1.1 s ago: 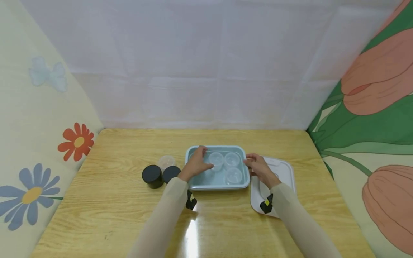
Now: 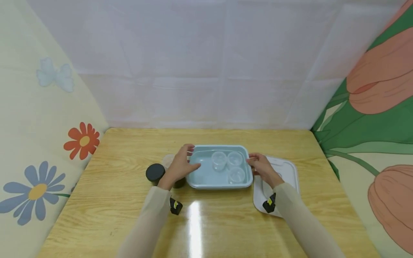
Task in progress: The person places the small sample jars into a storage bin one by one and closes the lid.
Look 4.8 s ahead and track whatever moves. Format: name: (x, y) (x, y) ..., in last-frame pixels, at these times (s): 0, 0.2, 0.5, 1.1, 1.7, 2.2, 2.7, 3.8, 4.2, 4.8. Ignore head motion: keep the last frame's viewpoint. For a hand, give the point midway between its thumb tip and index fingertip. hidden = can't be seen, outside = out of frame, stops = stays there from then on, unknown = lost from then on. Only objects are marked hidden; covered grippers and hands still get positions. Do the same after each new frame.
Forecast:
black lidded jar: (156, 174) (156, 174) (156, 174) (156, 174) (156, 174) (156, 174) (156, 175) (156, 174) (153, 172) (152, 166)
left hand: (191, 155) (186, 155) (179, 157) (165, 163) (149, 163) (146, 166) (147, 171) (147, 172) (145, 170) (144, 164)

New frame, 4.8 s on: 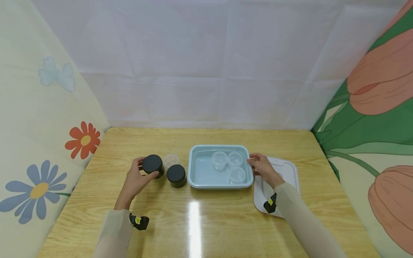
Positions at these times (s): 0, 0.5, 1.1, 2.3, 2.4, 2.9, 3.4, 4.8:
black lidded jar: (153, 166) (151, 162) (161, 153) (188, 147) (190, 147) (199, 150) (206, 160) (221, 173)
left hand: (145, 164) (143, 160) (152, 150) (180, 144) (182, 145) (192, 148) (199, 158) (214, 172)

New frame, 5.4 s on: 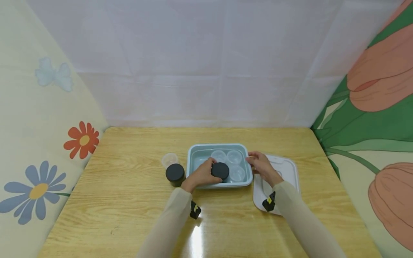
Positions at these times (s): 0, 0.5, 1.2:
left hand: (213, 172) (211, 171) (202, 164)

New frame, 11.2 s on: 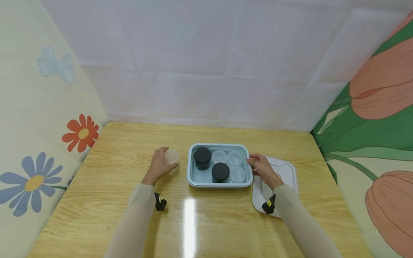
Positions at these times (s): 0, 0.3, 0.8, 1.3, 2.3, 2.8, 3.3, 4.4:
small clear plastic jar: (171, 158) (172, 158) (172, 158) (171, 152) (185, 149) (193, 156) (197, 161) (199, 166)
left hand: (166, 155) (166, 156) (167, 156) (166, 151) (180, 148) (188, 154) (193, 160) (195, 165)

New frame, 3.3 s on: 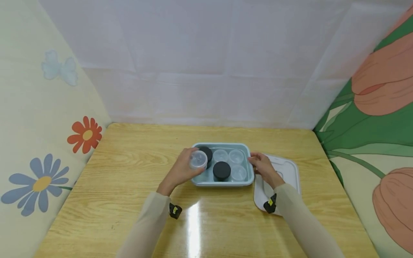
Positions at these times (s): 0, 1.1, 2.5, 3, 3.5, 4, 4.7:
small clear plastic jar: (198, 161) (200, 165) (202, 174) stops
left hand: (194, 159) (196, 165) (195, 168) (195, 167) (192, 165) (186, 165) (180, 172)
right hand: (242, 156) (242, 156) (242, 157) (242, 158) (241, 157) (246, 156) (254, 157)

